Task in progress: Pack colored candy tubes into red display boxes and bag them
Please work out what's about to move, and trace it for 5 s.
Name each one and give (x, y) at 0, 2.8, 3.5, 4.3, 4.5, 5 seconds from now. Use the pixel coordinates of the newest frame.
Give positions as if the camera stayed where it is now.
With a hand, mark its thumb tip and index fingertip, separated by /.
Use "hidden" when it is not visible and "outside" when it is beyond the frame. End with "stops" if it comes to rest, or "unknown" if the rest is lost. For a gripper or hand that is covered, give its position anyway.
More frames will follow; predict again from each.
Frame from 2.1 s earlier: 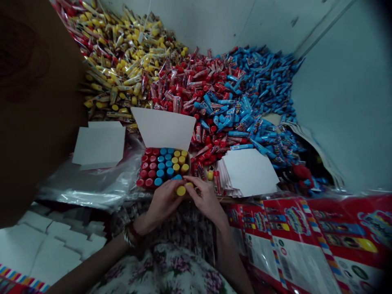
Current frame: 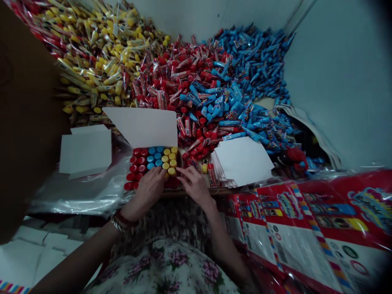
bunch of yellow candy tubes: hidden (105, 110) (115, 177) (158, 180) (164, 180) (163, 181)
left hand: (163, 176)/(166, 177) (111, 112)/(105, 104) (133, 180)/(124, 163) (147, 187)/(160, 180) (144, 190)/(158, 182) (146, 184)/(154, 176)
right hand: (178, 176)/(175, 167) (176, 184)/(174, 180) (170, 186)/(172, 171) (176, 186)/(163, 183) (173, 182)/(163, 180) (170, 184)/(160, 183)

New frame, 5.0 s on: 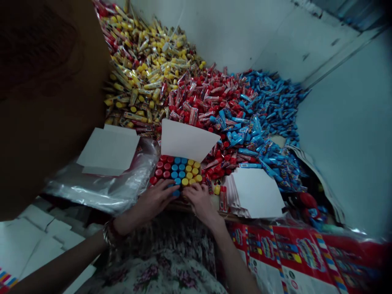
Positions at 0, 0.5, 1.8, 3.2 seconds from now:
left hand: (172, 195)/(180, 188) (139, 93)/(132, 79) (180, 210)/(186, 195) (161, 181)/(166, 180)
right hand: (190, 199)/(181, 196) (207, 199)/(206, 188) (230, 149)/(214, 149) (200, 194)/(197, 186)

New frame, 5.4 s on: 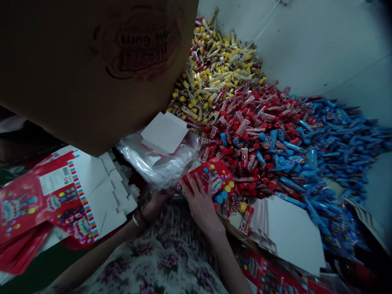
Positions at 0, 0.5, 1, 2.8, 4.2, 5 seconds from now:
clear plastic bag: (168, 176) (164, 179) (157, 177) (246, 91) (251, 139) (250, 155)
left hand: (176, 193)/(175, 191) (161, 189)/(162, 184) (148, 189)/(151, 191) (242, 52)/(244, 55) (230, 108)/(242, 107) (220, 125)/(222, 122)
right hand: (191, 196)/(180, 179) (180, 194)/(179, 178) (167, 185)/(162, 181) (280, 83)/(267, 86) (292, 143)/(292, 146) (293, 178)/(286, 180)

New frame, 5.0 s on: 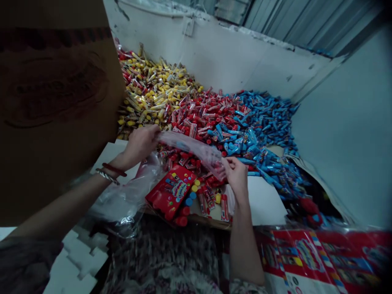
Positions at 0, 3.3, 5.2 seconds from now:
red candy display box: (174, 195) (173, 220) (174, 214)
clear plastic bag: (191, 153) (180, 184) (177, 197)
bunch of yellow candy tubes: (196, 185) (197, 202) (196, 191)
right hand: (225, 158)/(225, 161) (201, 214)/(202, 202) (209, 240)/(201, 233)

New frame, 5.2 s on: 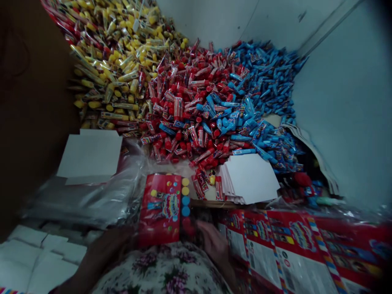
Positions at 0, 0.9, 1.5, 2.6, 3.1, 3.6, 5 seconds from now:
red candy display box: (165, 209) (168, 187) (167, 185) (167, 185) (167, 185) (167, 185) (169, 177)
clear plastic bag: (165, 192) (171, 178) (162, 179) (157, 185) (160, 178) (162, 179) (171, 176)
left hand: (120, 238)/(133, 225) (136, 151)/(142, 153) (137, 159)/(141, 152) (129, 166)/(138, 161) (121, 162)/(133, 157) (108, 170)/(96, 147) (162, 182)/(161, 185)
right hand: (203, 231)/(195, 226) (210, 155)/(209, 160) (144, 156)/(144, 144) (125, 164)/(125, 159) (205, 89)/(196, 91) (227, 235)/(225, 237) (169, 200)/(167, 188)

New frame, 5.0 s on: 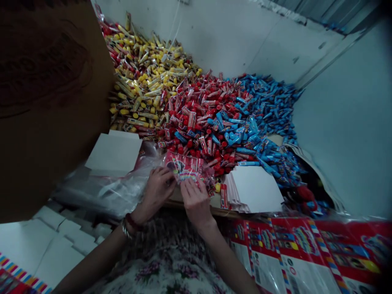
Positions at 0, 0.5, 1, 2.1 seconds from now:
left hand: (177, 177)/(176, 180) (149, 164)/(148, 154) (145, 175)/(156, 168) (188, 179)/(193, 164)
right hand: (185, 190)/(182, 182) (187, 198)/(183, 180) (185, 198)/(183, 180) (211, 176)/(210, 184)

